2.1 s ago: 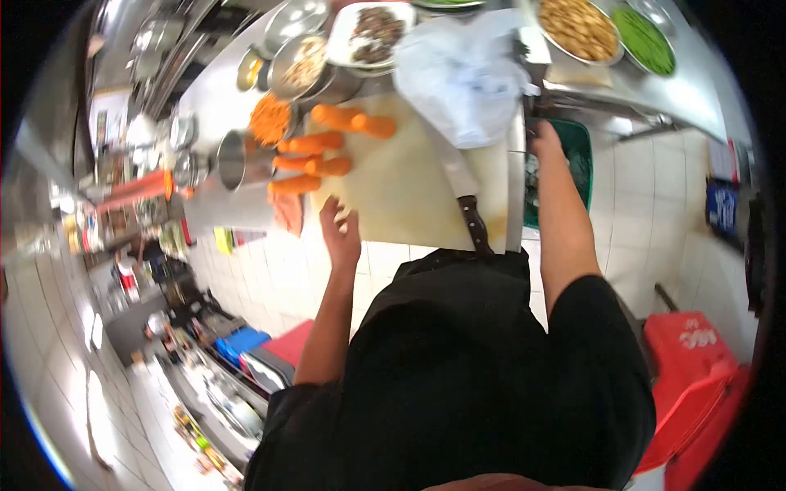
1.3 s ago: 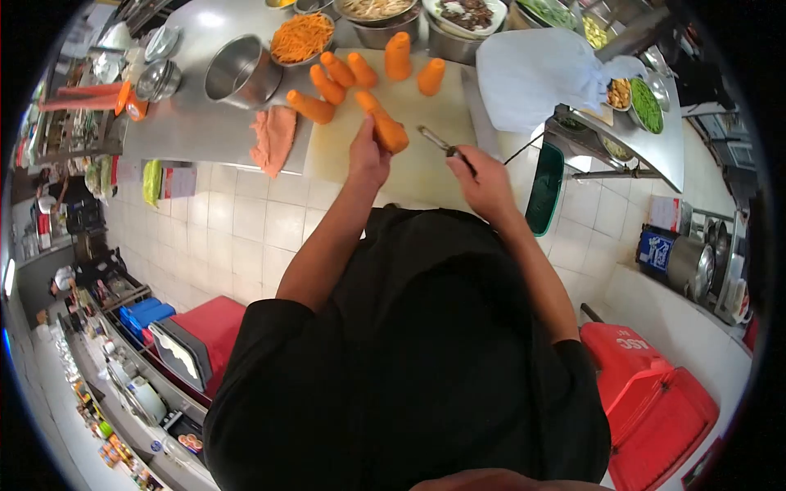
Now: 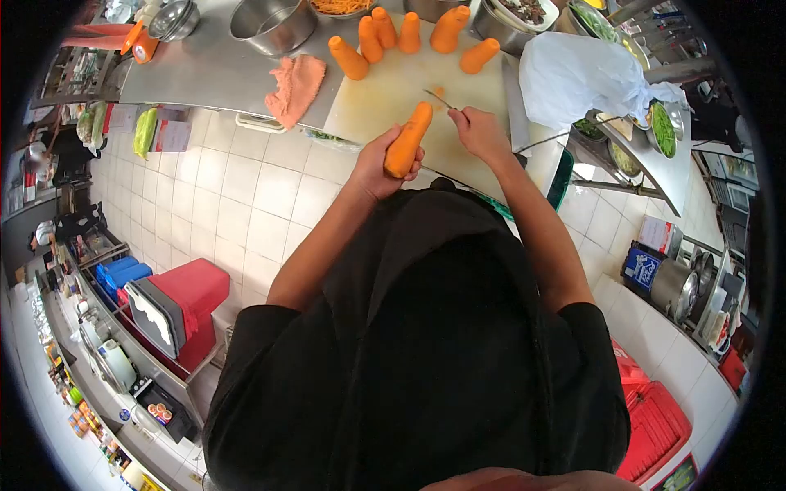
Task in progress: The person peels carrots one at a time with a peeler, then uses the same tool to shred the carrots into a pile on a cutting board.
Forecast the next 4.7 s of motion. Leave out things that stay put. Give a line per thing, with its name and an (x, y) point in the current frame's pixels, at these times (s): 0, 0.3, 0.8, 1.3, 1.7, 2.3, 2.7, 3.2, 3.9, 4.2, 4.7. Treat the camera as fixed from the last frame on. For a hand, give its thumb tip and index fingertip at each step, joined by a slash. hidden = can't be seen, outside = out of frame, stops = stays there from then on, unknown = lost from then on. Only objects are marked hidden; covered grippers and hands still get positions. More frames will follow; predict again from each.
black-handled metal peeler: (450, 107) (438, 109) (423, 123) (430, 102) (429, 107) (417, 124) (435, 98) (397, 139) (421, 110) (429, 112) (408, 144)
slender orange carrot: (408, 140) (383, 130) (385, 118) (398, 127) (384, 113) (389, 108) (401, 125) (378, 113) (393, 125) stops
left hand: (393, 125)/(417, 134) (372, 116)/(391, 120) (375, 108)/(394, 109) (386, 120)/(406, 125) (371, 108)/(390, 112) (376, 104)/(394, 106) (385, 118)/(405, 124) (366, 108)/(387, 109) (383, 117)/(402, 121) (383, 122)/(402, 127) (377, 126)/(397, 127)
right hand: (452, 111)/(463, 124) (444, 120)/(457, 133) (425, 133)/(441, 141) (435, 110)/(449, 120) (433, 117)/(447, 130) (420, 131)/(437, 141) (436, 104)/(451, 116) (401, 149)/(421, 151) (422, 119)/(437, 128) (427, 120)/(443, 129) (413, 144)/(428, 151)

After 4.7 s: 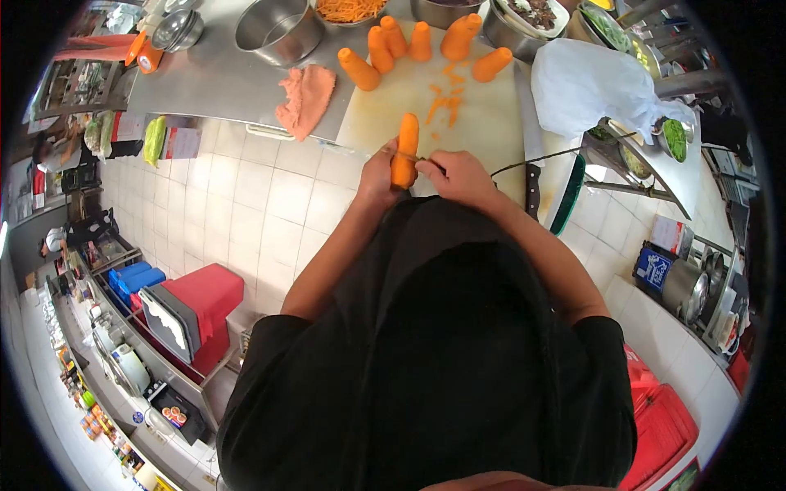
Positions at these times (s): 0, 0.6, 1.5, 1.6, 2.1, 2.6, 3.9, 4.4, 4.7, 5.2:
black-handled metal peeler: (422, 160) (442, 117) (424, 132) (434, 128) (446, 102) (417, 144) (414, 140) (446, 123) (433, 123) (456, 124)
slender orange carrot: (405, 151) (409, 154) (398, 126) (397, 125) (410, 142) (393, 127) (403, 129) (403, 148) (402, 157) (401, 164)
left hand: (390, 140)/(410, 140) (398, 142)/(410, 136) (381, 115)/(399, 116) (382, 114)/(399, 115) (395, 128)/(416, 135) (377, 113)/(396, 115) (384, 116)/(403, 119) (389, 135)/(412, 141) (390, 145)/(413, 147) (388, 149)/(410, 152)
right hand: (427, 160)/(442, 166) (447, 123)/(462, 138) (427, 143)/(444, 149) (435, 138)/(451, 148) (448, 109)/(458, 120) (412, 152)/(431, 157) (419, 151)/(437, 158) (444, 128)/(459, 141) (437, 135)/(454, 147) (456, 127)/(473, 143)

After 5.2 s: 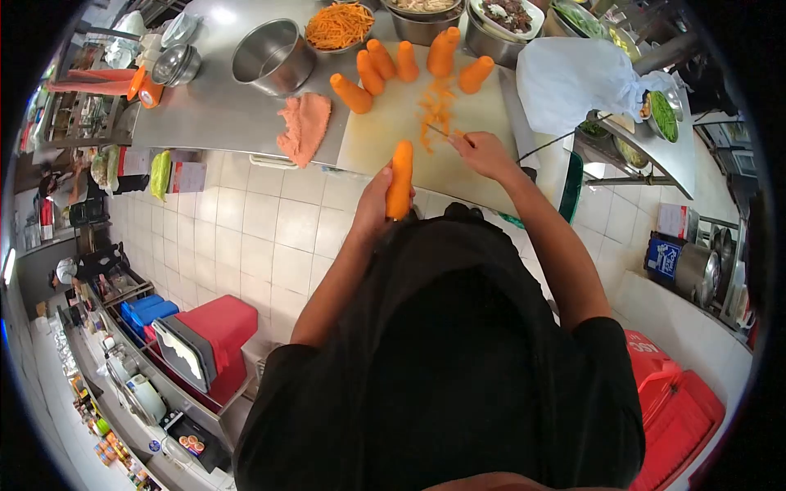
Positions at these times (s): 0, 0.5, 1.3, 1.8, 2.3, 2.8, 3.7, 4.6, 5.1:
black-handled metal peeler: (448, 136) (408, 173) (424, 140) (419, 135) (422, 153) (424, 163) (428, 141) (392, 175) (421, 127)
slender orange carrot: (399, 180) (388, 152) (385, 146) (400, 160) (392, 161) (400, 148) (389, 164) (381, 156) (380, 163)
left hand: (385, 167)/(407, 168) (370, 143)/(392, 141) (366, 138)/(387, 135) (385, 147)/(406, 149) (376, 149)/(395, 150) (378, 140)/(399, 139) (371, 153)/(393, 156) (363, 150)/(382, 148) (364, 155)/(385, 157)
right hand: (449, 140)/(467, 154) (411, 184)/(432, 184) (422, 151)/(443, 160) (422, 142)/(443, 151) (427, 163)/(443, 170) (425, 169)/(446, 174) (433, 150)/(449, 160) (391, 184)/(413, 188) (421, 137)/(437, 146)

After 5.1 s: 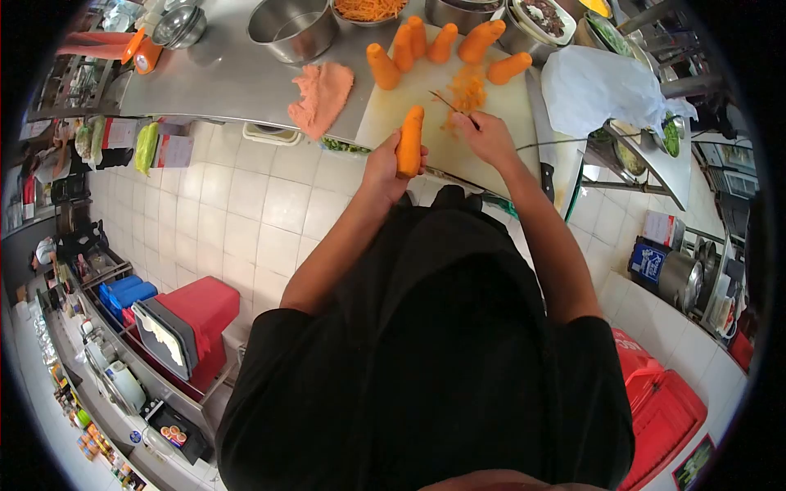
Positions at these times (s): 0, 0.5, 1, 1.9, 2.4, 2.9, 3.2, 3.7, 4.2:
black-handled metal peeler: (456, 110) (471, 123) (467, 119) (436, 145) (427, 150) (430, 144) (427, 145) (445, 132) (447, 146)
slender orange carrot: (410, 141) (430, 151) (417, 151) (406, 132) (407, 122) (411, 127) (415, 130) (414, 142) (428, 140)
left hand: (395, 131)/(416, 136) (416, 136)/(438, 139) (403, 137)/(425, 137) (393, 120)/(410, 124) (389, 111)/(407, 110) (391, 112)/(412, 113) (398, 116)/(416, 118) (400, 128)/(418, 127) (415, 127)/(432, 129)
right hand: (456, 120)/(469, 131) (469, 127)/(482, 143) (466, 126)/(476, 142) (437, 154)/(452, 162) (427, 162)/(448, 167) (435, 151)/(452, 158) (430, 152)/(447, 163) (425, 141)/(446, 138) (451, 151)/(460, 159)

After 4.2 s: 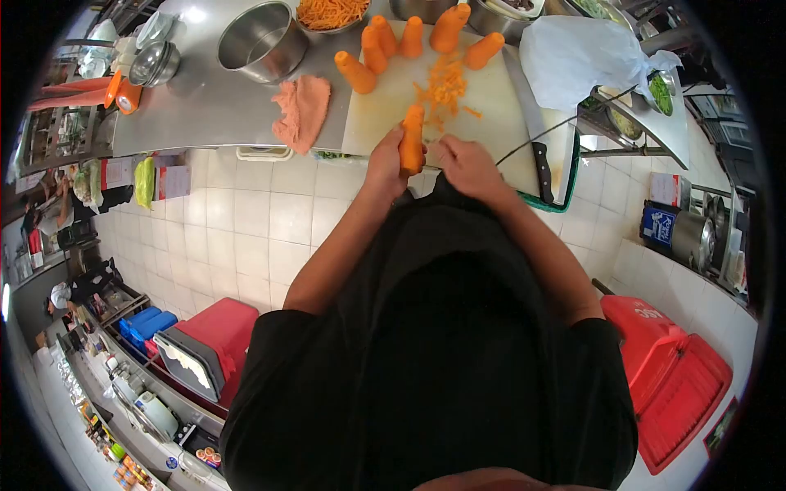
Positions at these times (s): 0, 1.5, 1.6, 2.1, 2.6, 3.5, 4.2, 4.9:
black-handled metal peeler: (430, 142) (460, 104) (460, 103) (435, 147) (451, 152) (437, 147) (446, 113) (449, 110)
left hand: (396, 127)/(414, 126) (418, 146)/(405, 125) (413, 139)/(402, 124) (384, 128)/(401, 125) (398, 127)/(415, 124) (386, 123)/(406, 121) (403, 127)/(422, 128) (404, 131)/(413, 119)
right hand: (434, 147)/(446, 152) (468, 106)/(478, 118) (466, 105)/(476, 120) (444, 158)/(457, 161) (458, 156)/(464, 160) (443, 157)/(458, 159) (450, 118)/(459, 126) (452, 115)/(459, 124)

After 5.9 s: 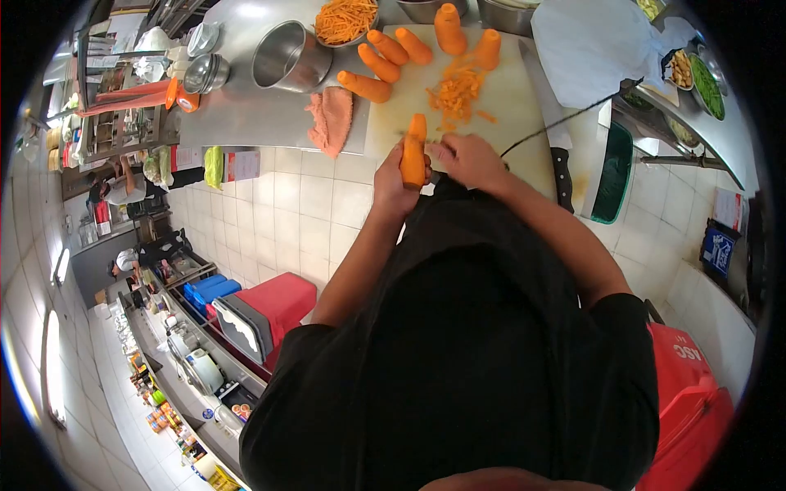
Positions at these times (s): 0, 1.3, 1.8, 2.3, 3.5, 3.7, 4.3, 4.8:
black-handled metal peeler: (430, 141) (453, 115) (453, 108) (455, 111) (504, 108) (466, 117) (445, 133) (430, 140)
slender orange carrot: (414, 151) (341, 114) (332, 92) (357, 73) stops
thick orange carrot: (488, 50) (488, 50) (488, 50) (488, 50) (463, 105) (441, 112) (428, 115) (422, 124)
left hand: (396, 144)/(414, 133) (328, 115)/(323, 99) (324, 92)/(313, 78) (340, 106)/(329, 89) (446, 80)/(460, 81) (419, 96)/(444, 98) (404, 103)/(426, 101) (398, 113)/(422, 114)
right hand: (432, 149)/(452, 155) (451, 120)/(466, 131) (453, 114)/(469, 127) (455, 117)/(472, 128) (496, 114)/(485, 129) (474, 121)/(469, 139) (449, 144)/(468, 146) (433, 147)/(456, 152)

